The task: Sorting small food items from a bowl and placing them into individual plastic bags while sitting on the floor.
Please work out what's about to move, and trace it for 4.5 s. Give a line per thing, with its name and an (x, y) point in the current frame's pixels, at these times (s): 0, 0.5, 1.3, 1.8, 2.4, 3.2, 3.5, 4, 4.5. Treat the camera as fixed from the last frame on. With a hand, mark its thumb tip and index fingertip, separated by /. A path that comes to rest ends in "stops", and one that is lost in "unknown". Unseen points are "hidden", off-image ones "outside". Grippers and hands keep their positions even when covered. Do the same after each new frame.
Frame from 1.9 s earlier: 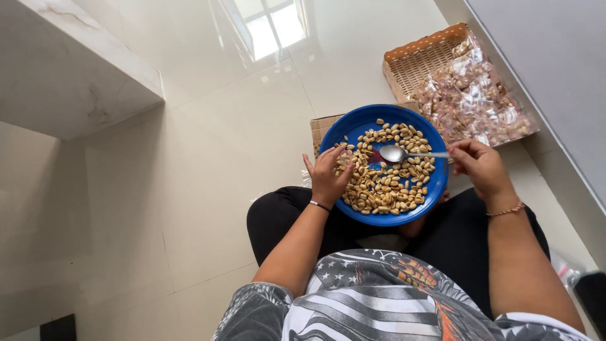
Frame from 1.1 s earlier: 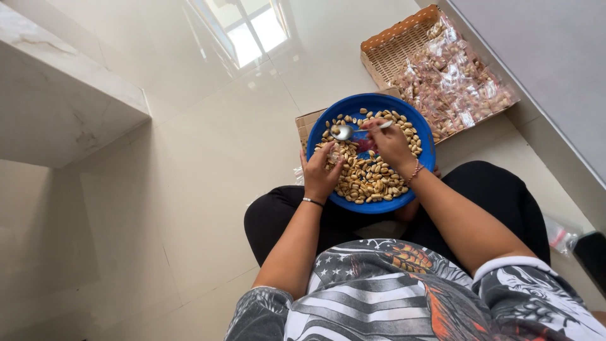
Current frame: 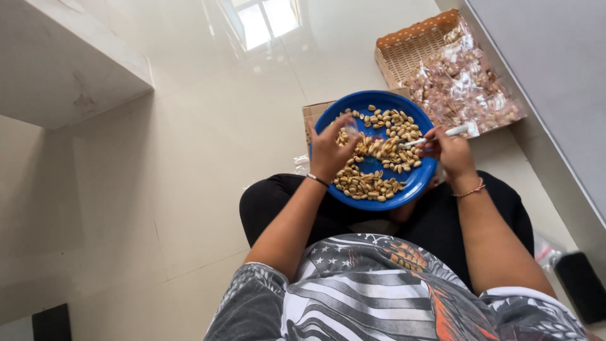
metal spoon: (417, 142) (444, 95) (405, 89) (395, 98) (394, 98) (381, 112) (392, 103) (440, 98) (392, 148)
small clear zip bag: (348, 131) (358, 118) (369, 119) (368, 121) (367, 118) (364, 122) (366, 122) (353, 123) (343, 121)
left hand: (359, 138)/(352, 118) (366, 126)/(357, 102) (377, 129)/(370, 107) (378, 128)/(370, 110) (370, 127)/(368, 105) (376, 119)/(369, 110) (377, 119)/(368, 110) (373, 121)/(361, 117) (363, 118)/(350, 118)
right hand: (437, 126)/(428, 136) (474, 69)/(457, 86) (405, 69)/(416, 78) (395, 80)/(406, 86) (391, 89)/(400, 94) (373, 104)/(384, 111) (392, 94)/(402, 100) (454, 83)/(447, 88) (395, 136)/(387, 144)

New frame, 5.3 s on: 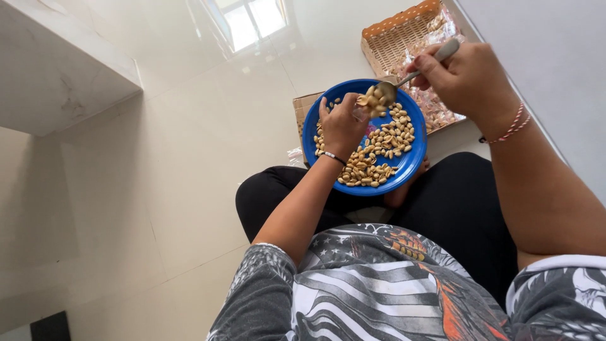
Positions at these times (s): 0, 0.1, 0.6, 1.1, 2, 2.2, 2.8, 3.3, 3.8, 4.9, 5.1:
metal spoon: (409, 77) (405, 77) (401, 83) (401, 81) (397, 160) (396, 162) stops
small clear zip bag: (361, 110) (362, 110) (362, 108) (362, 113) (342, 122) (344, 121) (364, 122) (364, 125) (365, 133) (355, 121) (356, 120)
left hand: (363, 109)/(358, 99) (368, 112)/(358, 100) (368, 111)/(359, 93) (374, 110)/(362, 101) (345, 96)/(361, 85) (347, 99)/(365, 88) (360, 119)/(357, 109) (367, 125)/(364, 117) (366, 127)/(364, 126) (359, 127)/(352, 103) (359, 125)/(356, 123)
right hand: (418, 57)/(418, 67) (410, 54)/(411, 67) (408, 65)/(413, 71) (407, 67)/(413, 71) (408, 187)/(402, 167) (421, 204)/(405, 174) (356, 132)/(363, 114) (372, 116)/(374, 117) (366, 130)/(369, 127) (363, 129)/(364, 124) (362, 132)/(367, 127)

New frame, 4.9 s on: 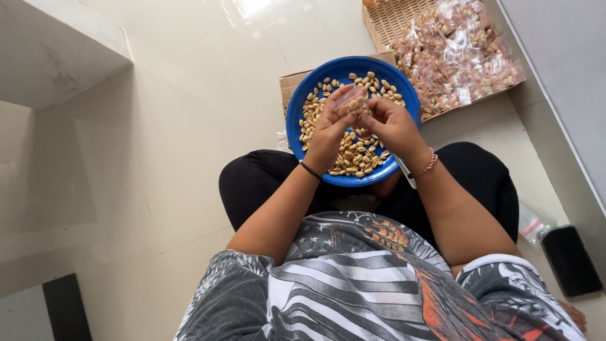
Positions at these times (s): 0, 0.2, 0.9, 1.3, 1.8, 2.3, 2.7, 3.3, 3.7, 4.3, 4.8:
small clear zip bag: (352, 103) (354, 102) (350, 96) (349, 106) (364, 115) outside outside outside outside hidden hidden
left hand: (354, 114)/(348, 86) (354, 111)/(351, 109) (352, 115)/(350, 105) (355, 118)/(348, 117) (353, 112)/(346, 83) (303, 88)/(300, 75) (296, 79)/(299, 68) (299, 77)/(289, 63) (274, 123)/(256, 117) (280, 138)/(277, 139) (265, 106)/(265, 110)
right hand: (359, 115)/(361, 109) (358, 118)/(363, 112) (359, 121)/(364, 110) (356, 123)/(359, 115) (369, 103)/(370, 99) outside outside (471, 80)/(479, 65) (477, 102)/(478, 100) (461, 118)/(459, 116) (463, 117)/(460, 116)

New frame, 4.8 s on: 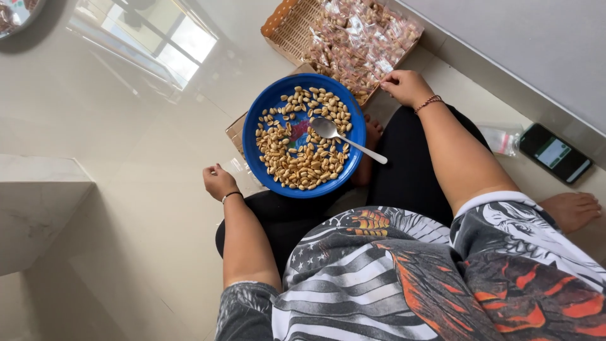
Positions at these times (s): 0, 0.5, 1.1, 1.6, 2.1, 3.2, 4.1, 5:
small clear zip bag: (230, 167) (250, 135) (281, 133) (289, 130) (297, 130) (299, 132) (294, 135) (291, 134)
left hand: (217, 165)/(218, 169) (227, 131)/(226, 130) (271, 131)/(248, 135) (296, 136)/(295, 138) (293, 140)/(296, 141) (301, 142)/(301, 142) (295, 143)/(300, 144) (290, 148)/(288, 156)
right hand: (383, 86)/(381, 86) (353, 71)/(347, 78) (296, 125)/(300, 128) (296, 134)/(300, 136) (298, 142)/(301, 143) (303, 142)/(302, 143) (299, 137)/(300, 143) (298, 130)/(306, 133)

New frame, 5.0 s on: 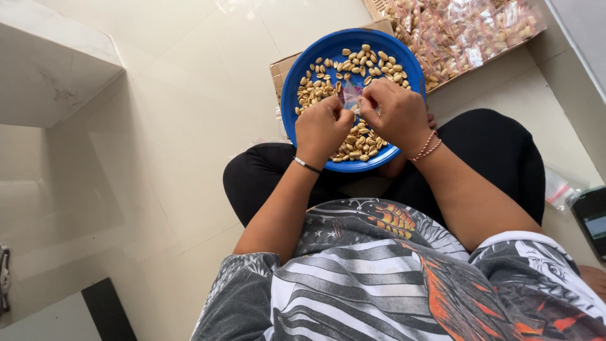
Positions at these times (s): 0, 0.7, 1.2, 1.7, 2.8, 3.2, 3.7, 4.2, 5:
metal spoon: hidden hidden hidden (401, 126) (439, 92) (395, 109) (411, 69) (378, 76) (361, 99)
small clear zip bag: (352, 98) (355, 107) (354, 111) (326, 104) (318, 98) (319, 98) (328, 104) (335, 103) (334, 107)
left hand: (345, 112)/(338, 120) (355, 122)/(355, 84) (359, 117)/(358, 85) (339, 113)/(330, 89) (330, 105)/(321, 83) (333, 104)/(320, 82) (342, 110)/(330, 87) (349, 111)/(337, 84) (349, 112)/(338, 87)
right hand: (362, 97)/(369, 103) (366, 106)/(354, 108) (361, 107)/(354, 100) (407, 137)/(438, 117) (472, 70)/(464, 74) (424, 94)/(415, 96) (451, 46)/(443, 51) (390, 69)/(392, 64) (391, 89)/(394, 88)

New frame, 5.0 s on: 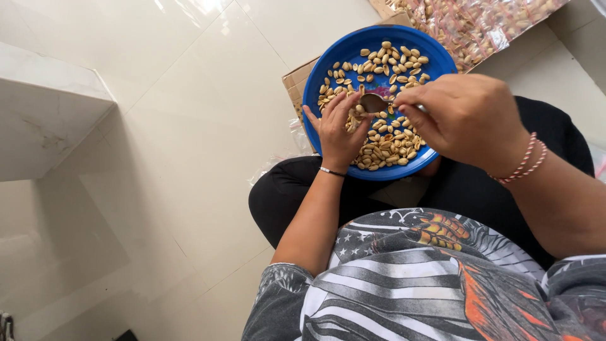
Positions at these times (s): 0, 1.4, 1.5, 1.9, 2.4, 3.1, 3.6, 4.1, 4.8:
metal spoon: (390, 102) (436, 78) (423, 83) (440, 77) (445, 98) (480, 90) stops
small clear zip bag: (357, 114) (358, 110) (358, 110) (359, 111) (359, 110) (392, 96) (394, 99) (396, 108) (402, 101)
left hand: (372, 116)/(358, 94) (372, 116)/(352, 87) (373, 115)/(352, 87) (373, 116)/(353, 87) (370, 119)/(350, 83) (404, 110)/(389, 59) (401, 103)/(408, 90) (401, 109)/(409, 93) (410, 110)/(401, 87)
right hand: (418, 88)/(421, 86) (470, 61)/(466, 63) (444, 76)/(442, 74) (474, 63)/(466, 64) (474, 97)/(468, 87) (402, 99)/(403, 84) (403, 98)/(399, 93) (397, 107)/(395, 104) (407, 96)/(408, 87)

